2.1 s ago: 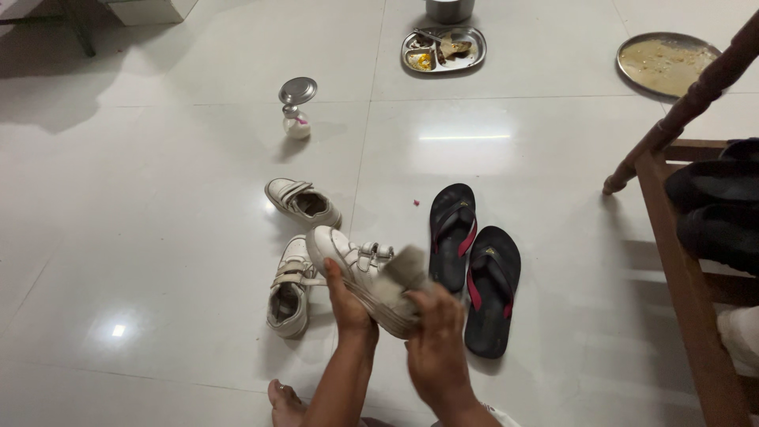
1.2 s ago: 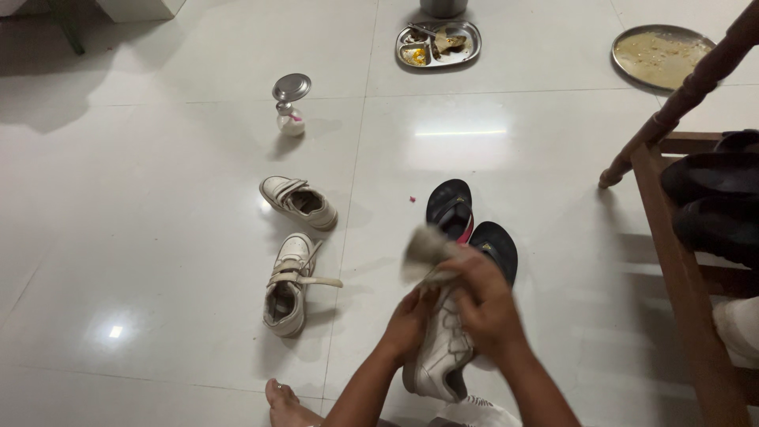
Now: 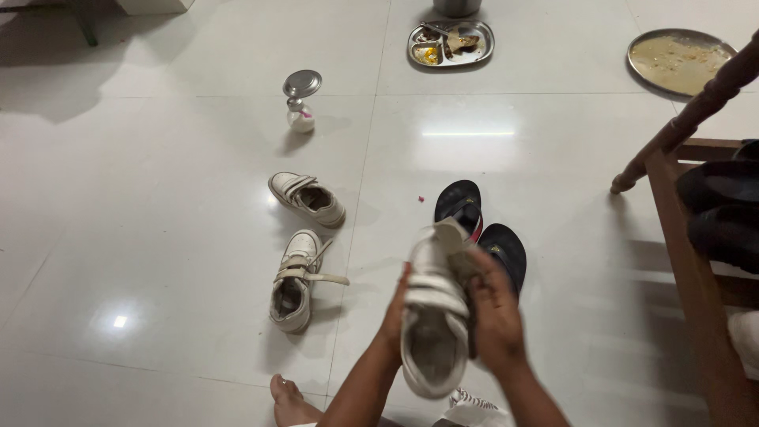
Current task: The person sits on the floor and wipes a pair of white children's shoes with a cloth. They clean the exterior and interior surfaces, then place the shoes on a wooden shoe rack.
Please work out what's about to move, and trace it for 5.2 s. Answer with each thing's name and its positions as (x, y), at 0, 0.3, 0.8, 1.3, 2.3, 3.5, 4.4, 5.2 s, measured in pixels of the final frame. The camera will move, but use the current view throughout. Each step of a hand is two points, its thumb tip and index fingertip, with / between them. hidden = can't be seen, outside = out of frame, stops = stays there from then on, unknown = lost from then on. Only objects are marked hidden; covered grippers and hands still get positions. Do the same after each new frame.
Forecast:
white velcro shoe: (434, 308) (437, 309) (381, 258) (368, 254) (457, 324) (435, 359) (389, 271) (448, 318)
grey-beige cloth: (460, 255) (465, 246) (412, 281) (390, 283) (480, 244) (431, 269) (448, 294) (464, 299)
left hand: (407, 261)/(449, 268) (402, 266)/(442, 271) (365, 261)/(364, 247) (341, 256)/(360, 242) (430, 270)/(466, 282) (444, 295)/(457, 288) (352, 262)/(369, 248) (455, 321)/(432, 280)
right hand: (474, 282)/(473, 254) (474, 280)/(467, 258) (419, 326)/(409, 288) (408, 326)/(391, 298) (483, 265)/(477, 246) (434, 311)/(420, 289) (439, 313)/(454, 281) (485, 300)/(480, 266)

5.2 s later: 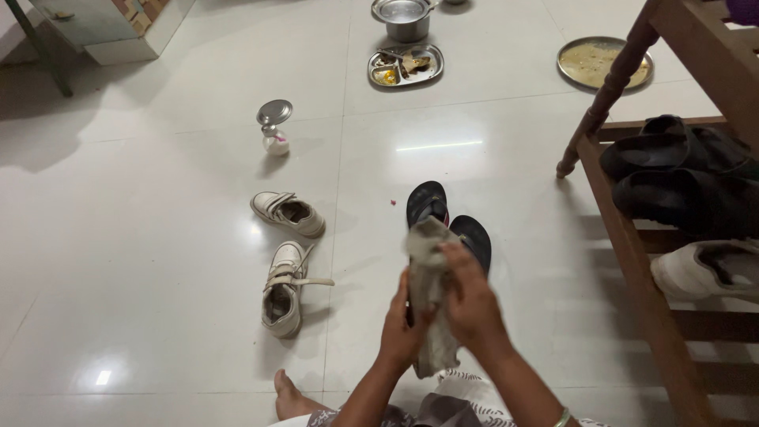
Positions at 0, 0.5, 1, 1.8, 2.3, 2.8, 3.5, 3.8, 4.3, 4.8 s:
white velcro shoe: (425, 302) (353, 281) (426, 299) (409, 295) (403, 265) (412, 268) (421, 273) (417, 267) (411, 270) (413, 281)
grey-beige cloth: (432, 279) (400, 305) (452, 266) (431, 243) (440, 310) (448, 271) (445, 264) (441, 264) (442, 272) (433, 252)
left hand: (430, 303)/(407, 271) (319, 273)/(347, 254) (402, 277)/(430, 278) (380, 274)/(411, 272) (376, 263)/(379, 253) (419, 297)/(408, 280) (415, 292)/(405, 266) (412, 287)/(408, 267) (402, 290)/(396, 252) (392, 287)/(393, 250)
right hand: (450, 277)/(441, 247) (409, 323)/(402, 293) (449, 272)/(441, 254) (438, 271)/(428, 245) (425, 296)/(423, 270) (438, 293)/(452, 281) (444, 289)/(446, 272) (446, 287)/(446, 266) (435, 294)/(437, 270) (435, 267)/(428, 236)

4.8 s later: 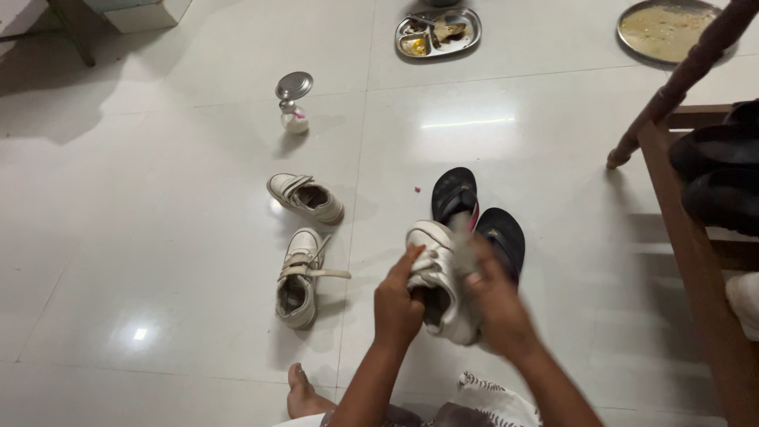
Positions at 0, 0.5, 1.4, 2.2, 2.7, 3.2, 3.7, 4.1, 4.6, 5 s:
white velcro shoe: (439, 282) (453, 319) (411, 265) (471, 311) (447, 252) (427, 241) (451, 265) (467, 279) (449, 290) (421, 276)
grey-beige cloth: (465, 255) (458, 255) (416, 280) (511, 267) (426, 253) (423, 261) (489, 253) (514, 266) (470, 270) (448, 244)
left hand: (414, 287)/(418, 247) (431, 303)/(443, 267) (395, 282)/(398, 251) (445, 331)/(457, 294) (433, 286)/(423, 258) (419, 268)/(409, 253) (417, 258)/(389, 233) (424, 274)/(420, 262) (433, 273)/(442, 275) (393, 262)/(404, 262)
right hand: (467, 273)/(460, 235) (468, 269)/(462, 254) (415, 314)/(428, 275) (504, 284)/(501, 256) (439, 293)/(431, 256) (435, 302)/(426, 259) (485, 284)/(486, 245) (507, 282)/(494, 256) (482, 288)/(468, 252) (448, 287)/(440, 253)

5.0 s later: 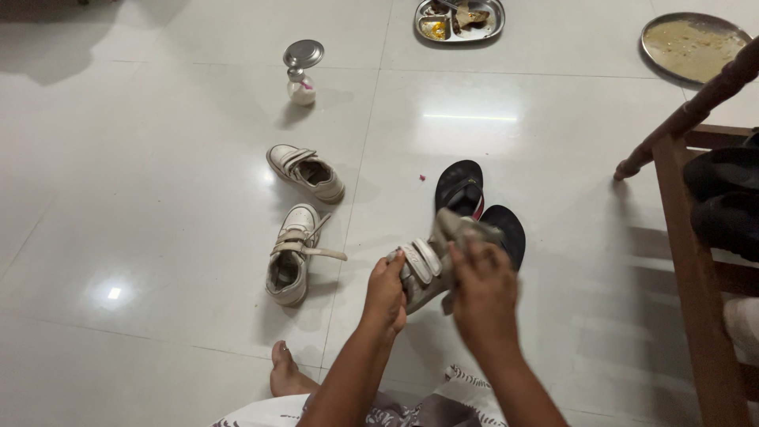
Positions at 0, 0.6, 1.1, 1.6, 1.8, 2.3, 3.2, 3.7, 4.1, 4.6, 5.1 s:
white velcro shoe: (425, 268) (450, 246) (465, 283) (446, 279) (426, 252) (478, 261) (435, 267) (427, 258) (470, 284) (401, 252) (376, 245)
grey-beige cloth: (460, 240) (444, 299) (488, 274) (469, 285) (470, 235) (487, 304) (487, 299) (454, 276) (504, 237) (447, 267) (453, 265)
left hand: (398, 251)/(409, 252) (420, 245)/(416, 241) (487, 335)/(488, 311) (455, 282)/(445, 260) (407, 244)/(400, 247) (441, 263)/(444, 255) (397, 245)/(444, 249) (396, 250)/(445, 249) (437, 266)/(483, 275) (367, 246)/(411, 236) (362, 251)/(385, 233)
right hand: (455, 283)/(451, 247) (469, 281)/(474, 265) (490, 266)/(476, 251) (471, 268)/(466, 252) (464, 270)/(467, 246) (505, 251)/(500, 240) (479, 288)/(478, 253) (467, 274)/(466, 244) (511, 257)/(511, 228) (454, 286)/(454, 257) (427, 309)/(439, 281)

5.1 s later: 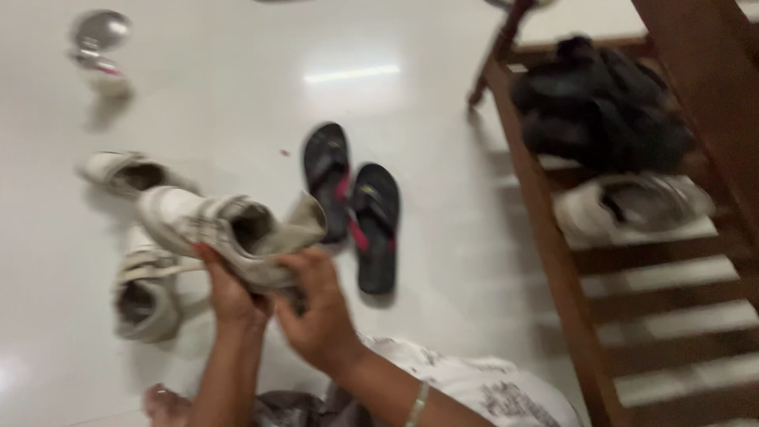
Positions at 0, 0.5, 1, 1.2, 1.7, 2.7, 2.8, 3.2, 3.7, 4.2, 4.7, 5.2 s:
white velcro shoe: (223, 237) (262, 220) (322, 211) (278, 227) (286, 215) (344, 252) (335, 278) (320, 247) (354, 273) (341, 274) (272, 233) (374, 257)
grey-beige cloth: (296, 237) (268, 229) (326, 186) (264, 229) (272, 216) (360, 193) (318, 198) (342, 206) (351, 199) (328, 209) (321, 243) (399, 182)
left hand: (204, 250)/(234, 221) (272, 253)/(266, 231) (315, 254)/(302, 222) (273, 260)/(267, 229) (275, 250)/(279, 231) (323, 248)/(340, 234) (310, 246)/(328, 232) (292, 242)/(305, 224) (337, 254)/(348, 236) (319, 250)/(339, 237) (254, 242)/(284, 222) (339, 249)/(366, 238)
right hand: (278, 292)/(283, 259) (267, 296)/(252, 264) (316, 238)/(317, 203) (272, 284)/(257, 254) (287, 275)/(267, 240) (372, 214)/(365, 196) (336, 240)/(330, 214) (353, 220)/(349, 211) (362, 219)/(351, 197) (356, 226)/(347, 201) (331, 253)/(320, 237) (408, 200)/(394, 191)

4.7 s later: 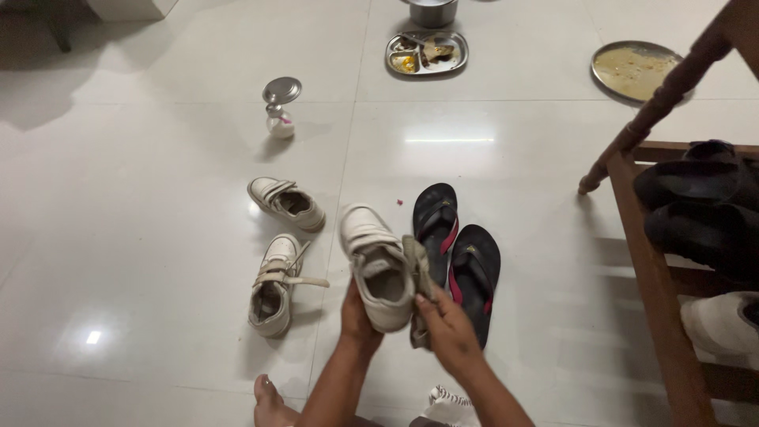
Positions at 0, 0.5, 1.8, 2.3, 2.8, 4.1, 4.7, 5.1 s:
white velcro shoe: (377, 266) (467, 310) (438, 282) (431, 277) (420, 281) (419, 283) (399, 287) (406, 304)
grey-beige cloth: (419, 285) (504, 244) hidden (447, 352) (442, 354) (451, 351) (444, 293) (418, 261)
left hand: (362, 270)/(389, 258) (436, 294)/(460, 290) (405, 270)/(413, 265) (426, 277)/(398, 252) (392, 262)/(396, 257) (369, 262)/(397, 245) (369, 264)/(379, 238) (400, 277)/(417, 276)
right hand: (427, 296)/(418, 279) (511, 263)/(497, 251) (470, 260)/(439, 262) (447, 267)/(451, 251) (428, 274)/(441, 249) (450, 267)/(441, 255) (454, 295)/(453, 283) (418, 296)/(414, 260)

